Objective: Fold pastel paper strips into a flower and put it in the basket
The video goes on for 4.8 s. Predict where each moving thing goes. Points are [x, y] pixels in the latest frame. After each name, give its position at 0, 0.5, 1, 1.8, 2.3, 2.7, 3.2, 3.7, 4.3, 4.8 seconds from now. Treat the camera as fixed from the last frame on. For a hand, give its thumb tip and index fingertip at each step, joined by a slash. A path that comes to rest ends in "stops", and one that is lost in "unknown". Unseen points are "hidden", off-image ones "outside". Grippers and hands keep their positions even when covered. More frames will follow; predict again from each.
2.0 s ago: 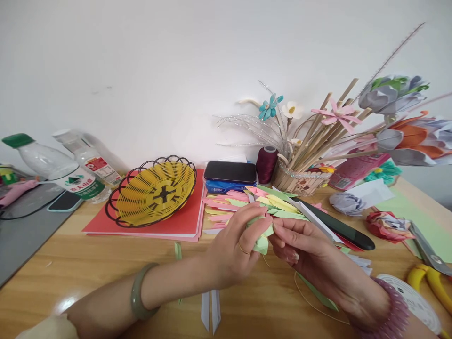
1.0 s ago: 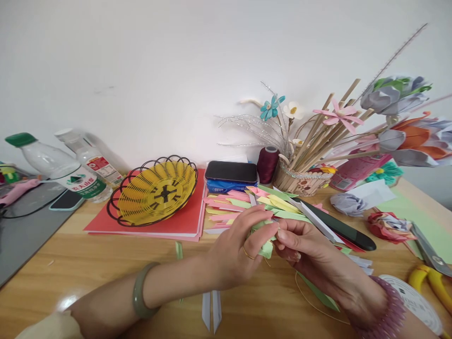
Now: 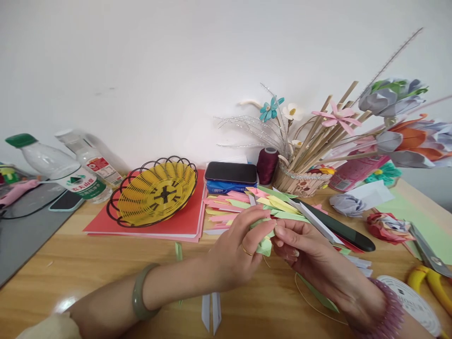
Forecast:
pastel folded paper flower: [261, 236] [262, 233] [260, 228] [262, 233] [264, 237] [263, 236] [257, 222] [256, 226] [255, 225] [257, 230]
left hand: [255, 247]/[277, 224] [265, 250]/[275, 215] [267, 241]/[269, 209] [266, 240]/[274, 224] [271, 246]/[277, 230] [271, 247]/[275, 221] [262, 225]/[261, 209] [264, 234]/[262, 208] [267, 234]/[263, 206] [270, 240]/[264, 215]
right hand: [273, 226]/[278, 239] [277, 216]/[277, 240] [278, 222]/[262, 208] [282, 209]/[283, 218] [272, 222]/[273, 224] [274, 224]/[270, 225] [276, 221]/[276, 223] [273, 223]/[273, 230] [282, 231]/[277, 228] [280, 229]/[271, 224]

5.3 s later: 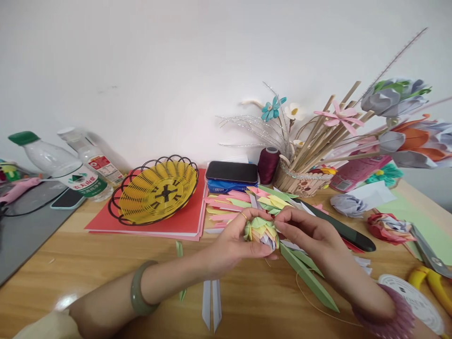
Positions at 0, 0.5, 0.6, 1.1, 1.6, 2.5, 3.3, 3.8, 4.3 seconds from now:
pastel folded paper flower: [261, 234] [260, 232] [261, 232] [261, 222] [258, 219] stops
left hand: [277, 250]/[268, 220] [273, 246]/[267, 217] [271, 243]/[270, 215] [264, 223]/[267, 205] [269, 237]/[277, 209] [271, 239]/[277, 210] [270, 237]/[276, 210] stops
right hand: [275, 221]/[276, 232] [278, 227]/[270, 222] [278, 225]/[273, 223] [284, 219]/[281, 221] [273, 220]/[276, 229] [271, 223]/[271, 234] stops

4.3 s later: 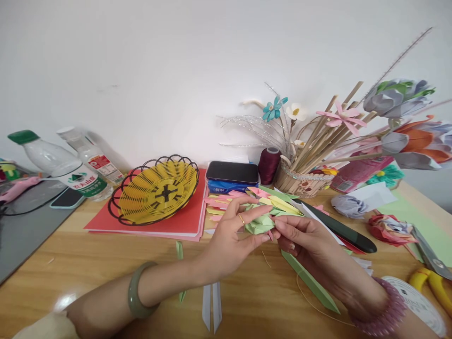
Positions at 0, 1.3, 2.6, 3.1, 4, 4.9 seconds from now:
pastel folded paper flower: [258, 220] [257, 222] [251, 230] [254, 230] stops
left hand: [269, 236]/[274, 209] [269, 235]/[273, 212] [259, 234]/[261, 238] [261, 233]/[263, 238] [267, 240]/[263, 241] [264, 239]/[263, 244]
right hand: [273, 221]/[273, 235] [270, 224]/[269, 227] [272, 241]/[264, 237] [267, 230]/[268, 240] [271, 233]/[269, 240] [271, 233]/[273, 245]

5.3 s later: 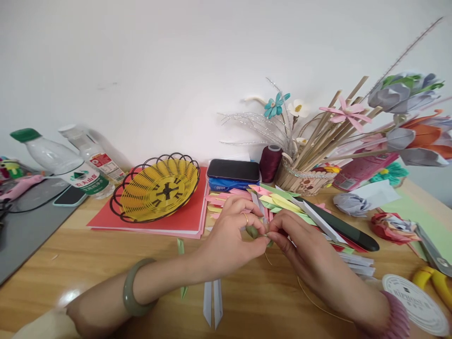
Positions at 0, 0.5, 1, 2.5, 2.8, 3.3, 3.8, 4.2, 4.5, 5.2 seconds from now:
pastel folded paper flower: [256, 230] [255, 229] [255, 227] [261, 219] [252, 207] [255, 219] stops
left hand: [266, 237]/[265, 240] [267, 236]/[265, 239] [265, 232]/[267, 236] [268, 220]/[273, 203] [266, 224]/[255, 186] [263, 232]/[263, 197] [268, 240]/[260, 194] [269, 239]/[258, 192] [271, 239]/[257, 190] [270, 243]/[256, 188]
right hand: [271, 231]/[272, 242] [275, 235]/[269, 238] [279, 245]/[268, 238] [281, 229]/[275, 235] [284, 213]/[271, 213] [269, 226]/[257, 226] [275, 226]/[284, 245] [274, 225]/[277, 239] [277, 227]/[278, 238] [281, 215]/[275, 219]

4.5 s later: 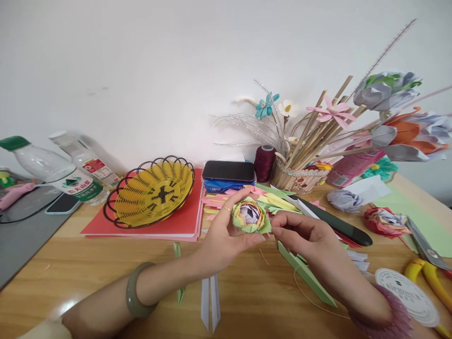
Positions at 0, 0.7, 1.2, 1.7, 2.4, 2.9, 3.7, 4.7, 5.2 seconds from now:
left hand: [264, 239]/[250, 190] [263, 243]/[249, 188] [265, 244]/[260, 196] [266, 248]/[260, 197] [267, 246]/[263, 199] [268, 250]/[263, 201] [261, 233]/[251, 189] [266, 237]/[261, 193] [267, 244]/[261, 201]
right hand: [270, 226]/[272, 237] [274, 215]/[269, 219] [271, 219]/[267, 224] [271, 220]/[269, 221] [274, 217]/[274, 223] [276, 215]/[282, 231] [278, 210]/[284, 230] [275, 228]/[267, 223] [274, 231]/[266, 223]

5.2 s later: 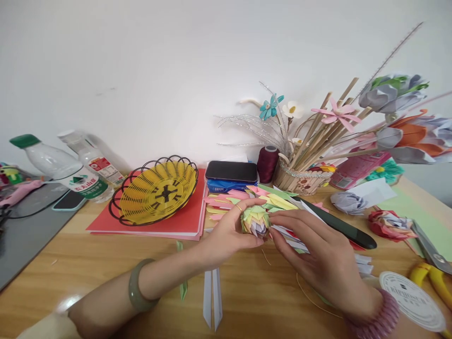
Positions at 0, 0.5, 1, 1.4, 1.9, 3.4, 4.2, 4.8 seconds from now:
left hand: [270, 245]/[265, 201] [272, 238]/[266, 210] [272, 240]/[264, 213] [274, 246]/[266, 215] [275, 242]/[267, 213] [274, 246]/[265, 218] [272, 233]/[260, 214] [275, 246]/[265, 218]
right hand: [278, 231]/[270, 223] [275, 229]/[271, 223] [276, 232]/[269, 228] [273, 220]/[273, 231] [272, 228]/[271, 227] [274, 223]/[273, 228] [282, 229]/[277, 225] [274, 225]/[268, 216]

